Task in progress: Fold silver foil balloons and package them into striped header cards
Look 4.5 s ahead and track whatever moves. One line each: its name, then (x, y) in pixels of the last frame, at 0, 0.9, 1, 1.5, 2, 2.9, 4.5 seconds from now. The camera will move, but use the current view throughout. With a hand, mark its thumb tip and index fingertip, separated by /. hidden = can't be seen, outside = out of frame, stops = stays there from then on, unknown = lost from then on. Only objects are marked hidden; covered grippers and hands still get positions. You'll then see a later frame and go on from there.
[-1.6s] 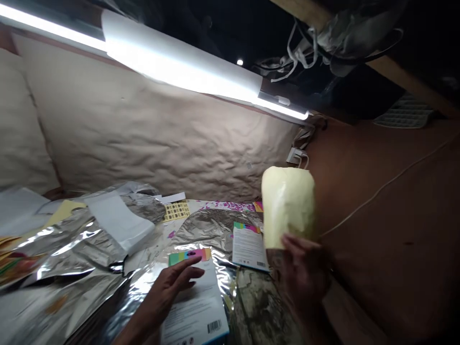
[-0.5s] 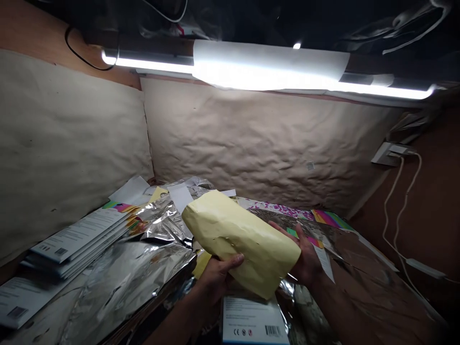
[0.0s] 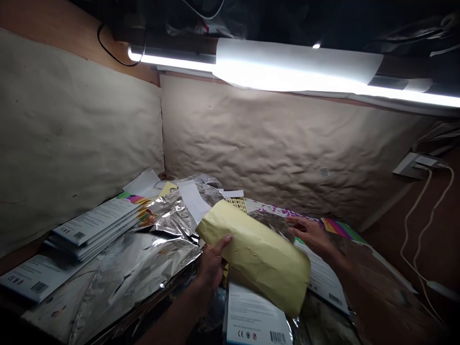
large yellow backing sheet: (255, 255) (248, 264) (247, 264) (241, 262) (242, 262) (162, 214) (162, 214)
stack of striped header cards: (255, 314) (255, 314) (255, 314) (255, 314) (255, 314) (255, 314) (255, 287)
left hand: (230, 235)/(226, 230) (235, 237)/(231, 231) (237, 238)/(235, 233) (238, 241)/(234, 238) (240, 241)/(237, 242) (244, 275)/(245, 253) unknown
right hand: (288, 228)/(286, 221) (253, 245)/(248, 238) (251, 247)/(245, 241) (242, 242)/(238, 241) (243, 241)/(239, 242) (259, 259)/(254, 259) (273, 260)/(272, 247)

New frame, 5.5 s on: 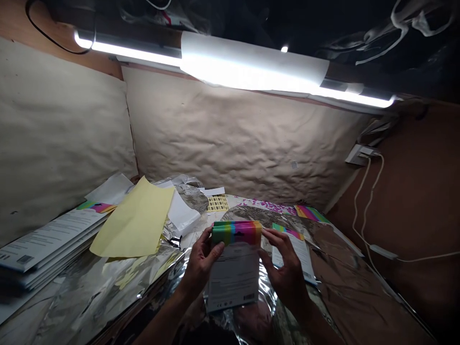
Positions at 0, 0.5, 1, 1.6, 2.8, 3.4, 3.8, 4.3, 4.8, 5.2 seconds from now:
stack of striped header cards: (234, 265) (242, 267) (242, 265) (242, 269) (243, 262) (246, 264) (245, 266) (244, 264) (240, 268) (244, 259)
left hand: (224, 242)/(224, 229) (229, 255)/(231, 244) (233, 262)/(235, 242) (238, 268)/(234, 242) (237, 264)/(233, 241) (237, 262)/(230, 232) (233, 267)/(229, 234) (234, 261)/(227, 229) (243, 272)/(238, 241) (246, 273)/(239, 238)
right hand: (264, 248)/(262, 231) (260, 236)/(257, 237) (254, 238)/(254, 247) (252, 239)/(255, 254) (255, 225)/(250, 226) (269, 239)/(265, 241) (272, 239)/(262, 244) (262, 235)/(257, 238) (248, 234)/(240, 236) (254, 223)/(245, 219)

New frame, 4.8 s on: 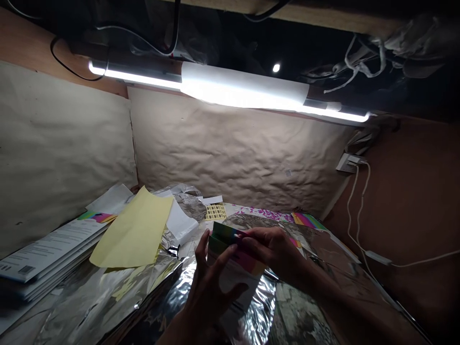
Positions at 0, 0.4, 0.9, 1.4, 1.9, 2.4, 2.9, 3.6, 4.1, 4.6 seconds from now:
large yellow backing sheet: (134, 230) (134, 230) (134, 230) (134, 230) (134, 230) (263, 234) (250, 258) (255, 256) (241, 230) (236, 237)
stack of striped header cards: (236, 275) (240, 266) (239, 270) (240, 295) stops
left hand: (239, 280)/(233, 248) (242, 280)/(234, 245) (237, 275)/(233, 245) (234, 278)/(231, 246) (108, 241)/(103, 232) (251, 270)/(252, 254) (223, 235)/(227, 235) (215, 233)/(213, 228) (202, 225)/(212, 223) (195, 224)/(209, 216)
right hand: (241, 240)/(235, 243) (246, 230)/(238, 226) (251, 228)/(244, 223) (253, 245)/(253, 250) (240, 233)/(235, 231) (255, 225)/(248, 222) (260, 251)/(245, 239) (268, 245)/(260, 239) (279, 223)/(269, 220) (271, 221)/(264, 215)

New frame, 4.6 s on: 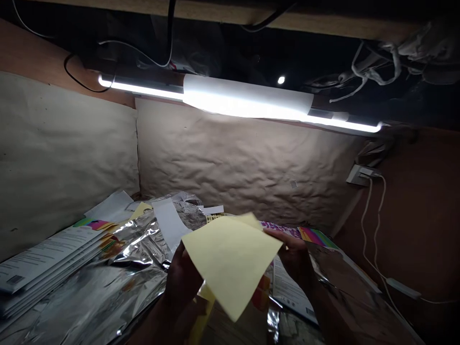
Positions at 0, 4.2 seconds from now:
small yellow sticker sheet: (142, 209) (151, 179)
left hand: (190, 238)/(206, 230) (143, 174)/(137, 174)
right hand: (273, 239)/(266, 232) (286, 243)/(276, 231)

